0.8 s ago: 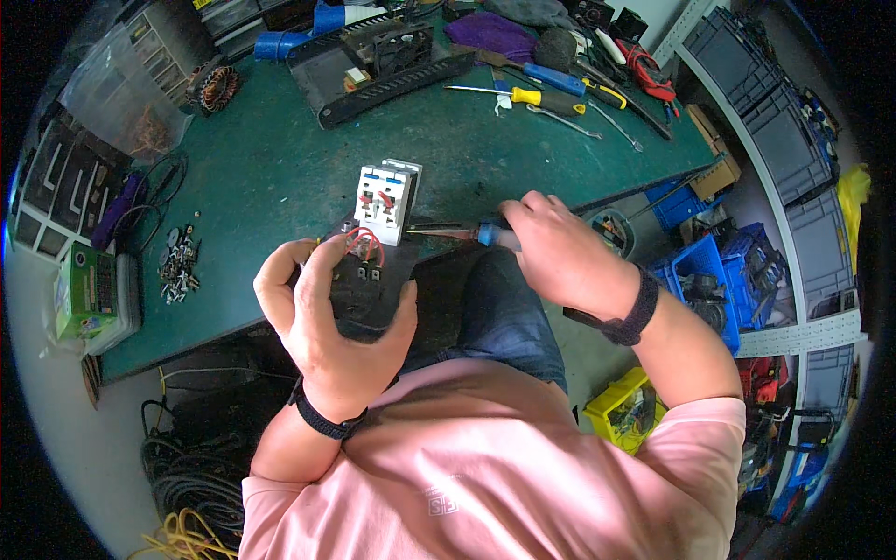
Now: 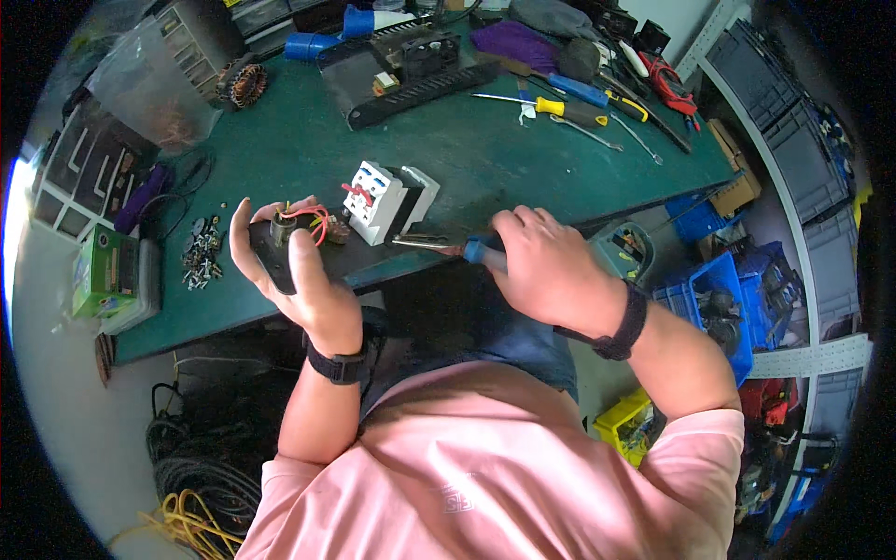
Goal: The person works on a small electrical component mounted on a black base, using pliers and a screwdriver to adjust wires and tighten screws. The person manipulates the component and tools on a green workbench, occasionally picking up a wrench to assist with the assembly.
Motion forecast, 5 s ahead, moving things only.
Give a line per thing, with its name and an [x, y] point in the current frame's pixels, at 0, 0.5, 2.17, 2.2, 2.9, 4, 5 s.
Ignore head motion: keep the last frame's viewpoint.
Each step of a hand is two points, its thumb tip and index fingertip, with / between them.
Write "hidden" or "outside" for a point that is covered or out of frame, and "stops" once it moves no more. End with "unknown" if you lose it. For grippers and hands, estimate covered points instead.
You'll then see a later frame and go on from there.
black plate with white circuit breaker and wires: [340, 232] [327, 229] [300, 251] [299, 252] [300, 236] [326, 244] [327, 251]
blue-handled needle-nose pliers: [476, 252] [487, 236] [459, 228] [458, 228] [486, 218] [495, 172] [495, 172]
left hand: [290, 236]/[249, 198] [235, 228]/[242, 187] [309, 289]/[202, 260] [298, 285]/[202, 251] [245, 241]/[212, 227] [336, 261]/[261, 255] [307, 284]/[248, 260]
right hand: [502, 256]/[509, 236] [512, 228]/[514, 211] [483, 234]/[486, 217] [485, 232]/[487, 216] [513, 212]/[513, 201] [378, 241]/[389, 231] [410, 254]/[415, 239]

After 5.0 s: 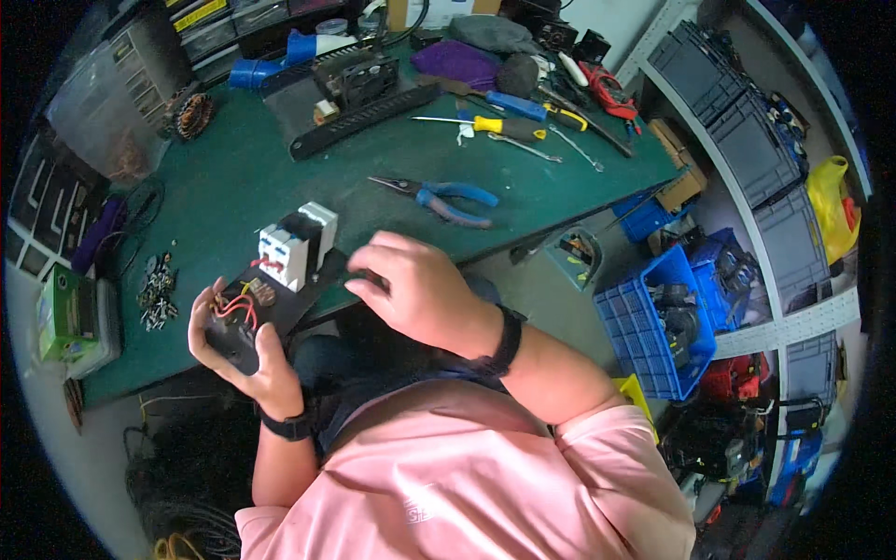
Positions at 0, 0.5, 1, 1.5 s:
black plate with white circuit breaker and wires: [274, 288] [290, 284] [293, 282] [297, 279]
left hand: [258, 323]/[200, 302] [301, 327]/[226, 299] [310, 328]/[233, 298] [315, 323]/[241, 298]
right hand: [355, 286]/[359, 270] [441, 300]/[443, 292] [435, 302]/[434, 292] [449, 289]/[449, 283]

